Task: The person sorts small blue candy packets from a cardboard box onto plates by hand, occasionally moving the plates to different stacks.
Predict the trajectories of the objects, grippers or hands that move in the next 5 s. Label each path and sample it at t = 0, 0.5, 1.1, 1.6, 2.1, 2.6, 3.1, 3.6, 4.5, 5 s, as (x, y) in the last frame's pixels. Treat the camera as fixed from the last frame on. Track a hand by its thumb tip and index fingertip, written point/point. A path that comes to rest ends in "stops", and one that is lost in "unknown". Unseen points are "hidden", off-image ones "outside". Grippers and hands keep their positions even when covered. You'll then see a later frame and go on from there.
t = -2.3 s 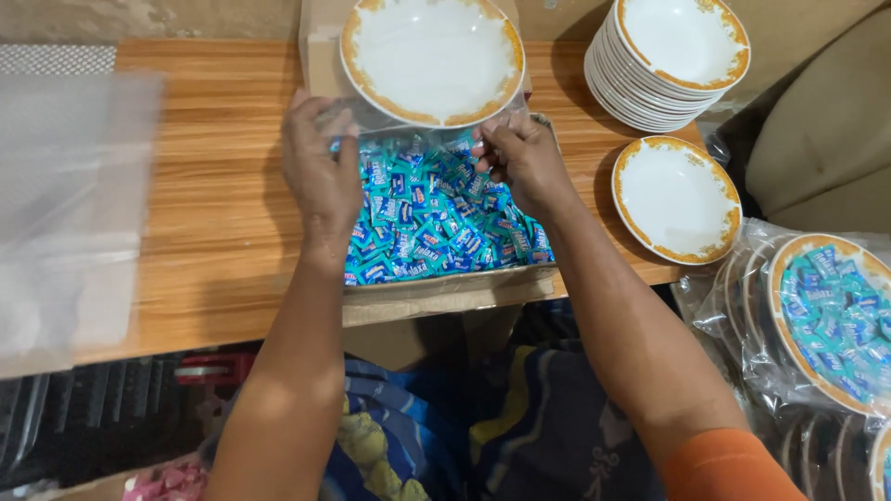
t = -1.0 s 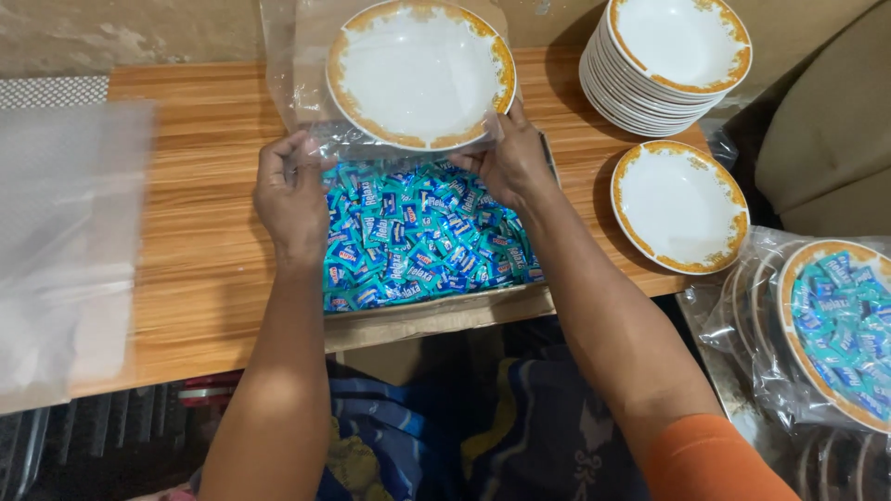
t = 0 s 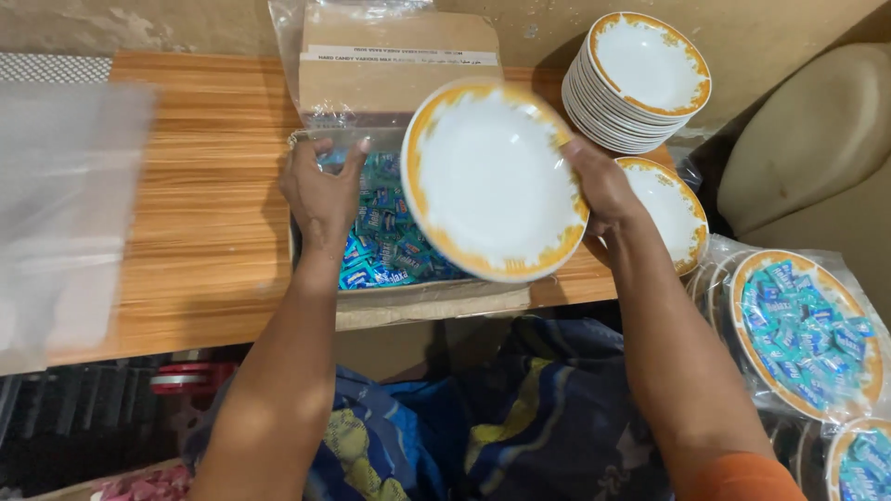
white plate with gold rim: (496, 181) (453, 254) (433, 159) (424, 106) (417, 78) stops
blue candy packet: hidden hidden hidden hidden hidden hidden hidden hidden (359, 174) (399, 119)
blue candy packet: hidden hidden hidden hidden hidden hidden hidden hidden (467, 163) (449, 123)
left hand: (366, 144)/(329, 148) (368, 146)/(327, 147) (343, 132)/(340, 117) (336, 108)/(337, 89) (349, 105)/(311, 74) (356, 117)/(327, 79) (353, 116)/(321, 76) (351, 161)/(360, 159) (364, 184)/(362, 163) (406, 131)/(394, 119)
right hand: (573, 140)/(552, 145) (486, 195)/(485, 149) (517, 139)/(517, 117) (506, 114)/(508, 101) (488, 122)/(486, 97) (487, 119)/(496, 92) (478, 123)/(496, 94) (502, 145)/(493, 142) (461, 168)/(461, 153) (470, 117)/(453, 112)

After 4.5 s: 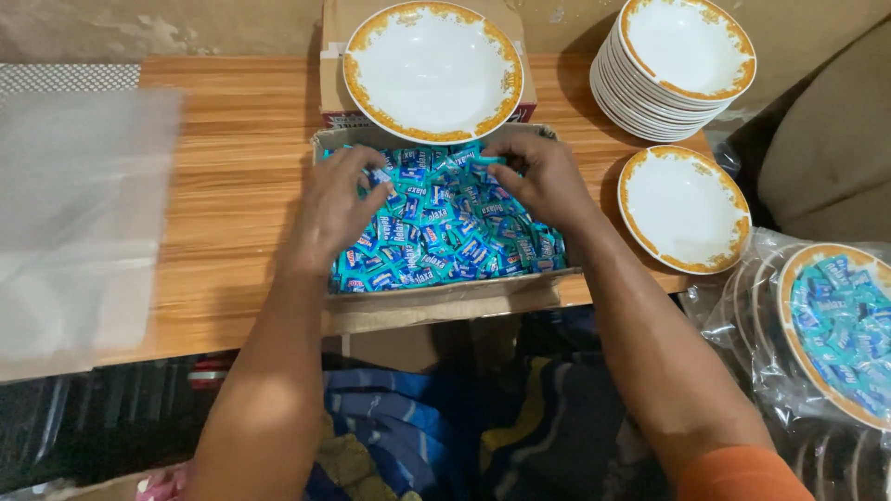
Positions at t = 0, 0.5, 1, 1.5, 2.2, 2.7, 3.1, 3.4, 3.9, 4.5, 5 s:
blue candy packet: (380, 177) (420, 118) (422, 96) stops
blue candy packet: (490, 161) (471, 118) (452, 96) stops
blue candy packet: hidden hidden hidden hidden (389, 132) (407, 108) (407, 108) (407, 108) (407, 108) (407, 108) hidden
blue candy packet: hidden hidden hidden hidden (488, 118) (434, 119) stops
blue candy packet: hidden hidden hidden hidden hidden hidden hidden hidden hidden (404, 139) (404, 99)
blue candy packet: hidden hidden hidden hidden hidden hidden hidden hidden (480, 196) (485, 120) (462, 109)
left hand: (385, 188)/(383, 166) (426, 132)/(414, 120) (390, 171)/(384, 175) (378, 240)/(381, 217) (384, 122)/(386, 122) (384, 118)/(383, 111) (369, 181)/(375, 196) (393, 233)/(388, 220) (388, 221)/(400, 205) (398, 149)/(389, 137) (377, 148)/(381, 150)
right hand: (484, 168)/(484, 152) (493, 115)/(475, 111) (506, 153)/(501, 147) (490, 217)/(484, 209) (498, 122)/(493, 104) (502, 118)/(492, 102) (506, 175)/(496, 175) (491, 211)/(485, 191) (493, 197)/(485, 194) (493, 124)/(491, 117) (501, 155)/(495, 152)

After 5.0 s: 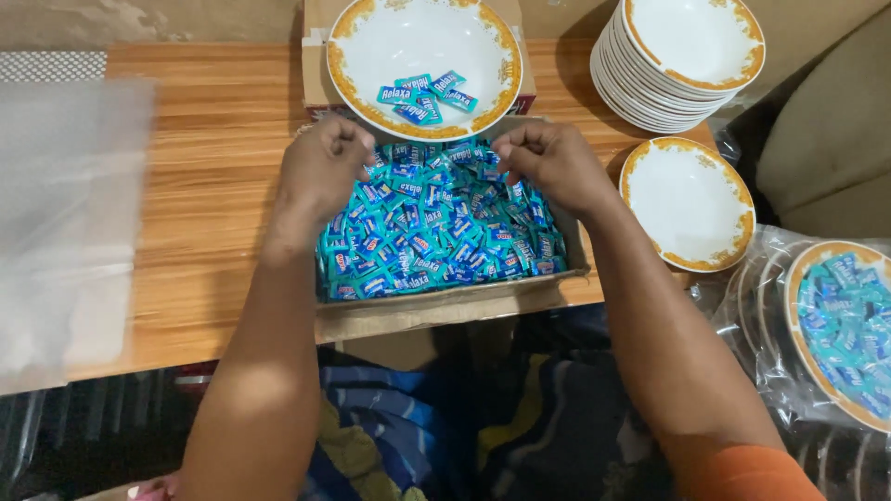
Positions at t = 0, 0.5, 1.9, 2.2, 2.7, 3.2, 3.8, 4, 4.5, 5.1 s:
blue candy packet: hidden hidden hidden hidden hidden (391, 178) (409, 113) hidden hidden hidden
blue candy packet: hidden hidden hidden hidden hidden (481, 169) (475, 106) (457, 93) stops
left hand: (367, 142)/(371, 144) (410, 236)/(411, 204) (349, 108)/(358, 106) (379, 196)/(390, 196) (388, 227)/(399, 213) (379, 189)/(379, 169) (399, 126)/(401, 106) (380, 134)/(391, 124) (423, 216)/(419, 199) (401, 185)/(410, 178)
right hand: (501, 149)/(495, 145) (473, 247)/(453, 220) (502, 118)/(495, 94) (489, 172)/(480, 169) (459, 218)/(439, 206) (489, 173)/(484, 136) (495, 142)/(494, 96) (512, 137)/(500, 124) (490, 200)/(479, 185) (500, 180)/(498, 170)

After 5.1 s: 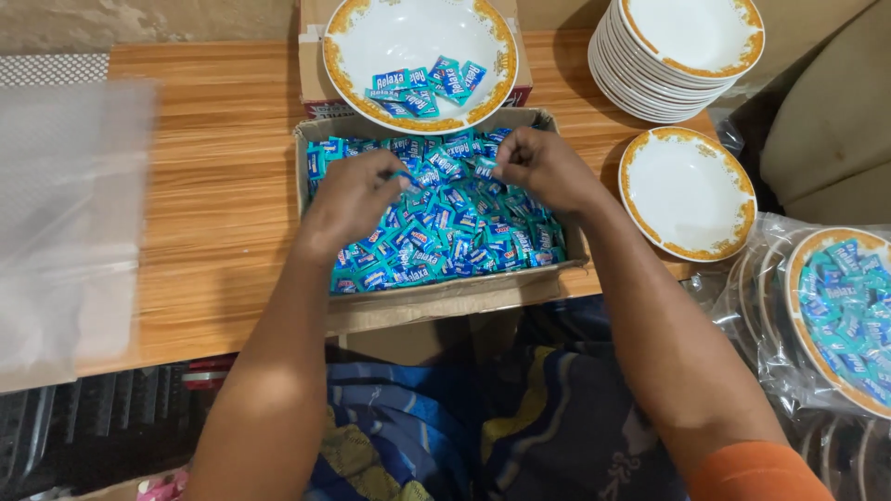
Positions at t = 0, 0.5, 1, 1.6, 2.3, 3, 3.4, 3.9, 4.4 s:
blue candy packet: (405, 178) (401, 125) (410, 85) (410, 85) (410, 85) hidden hidden hidden hidden
blue candy packet: (486, 168) (483, 122) (438, 103) (438, 103) (438, 103) hidden hidden hidden hidden
blue candy packet: hidden hidden hidden hidden (392, 146) (395, 72) stops
blue candy packet: hidden hidden hidden hidden (473, 145) (455, 79) stops
left hand: (398, 178)/(407, 171) (387, 124)/(391, 124) (377, 130)/(380, 142) (404, 251)/(416, 226) (374, 153)/(367, 127) (357, 128)/(366, 127) (382, 212)/(390, 210) (397, 237)/(403, 227) (354, 142)/(357, 136)
right hand: (497, 172)/(494, 162) (491, 119)/(496, 112) (501, 131)/(500, 134) (474, 238)/(458, 212) (482, 149)/(481, 120) (514, 121)/(509, 122) (483, 189)/(477, 188) (476, 237)/(463, 222) (489, 144)/(494, 132)

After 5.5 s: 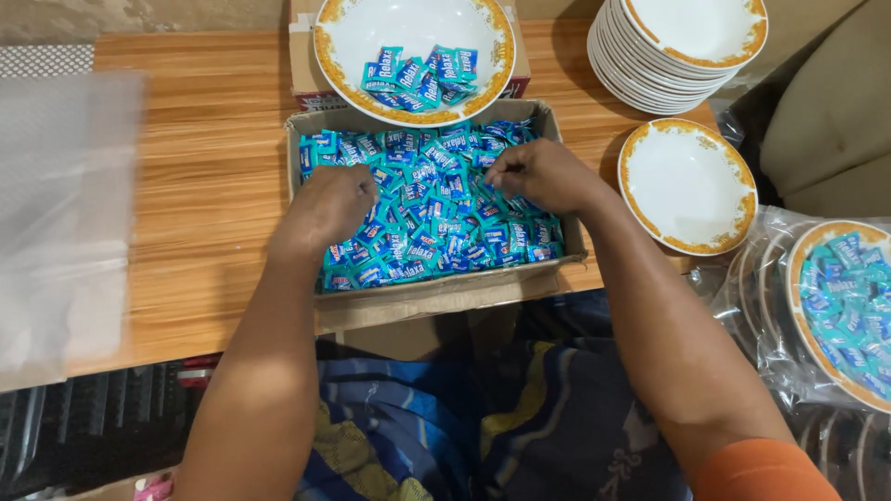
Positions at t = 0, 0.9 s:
left hand: (363, 193)/(369, 199) (347, 179)/(359, 168)
right hand: (494, 184)/(488, 185) (487, 164)/(481, 138)

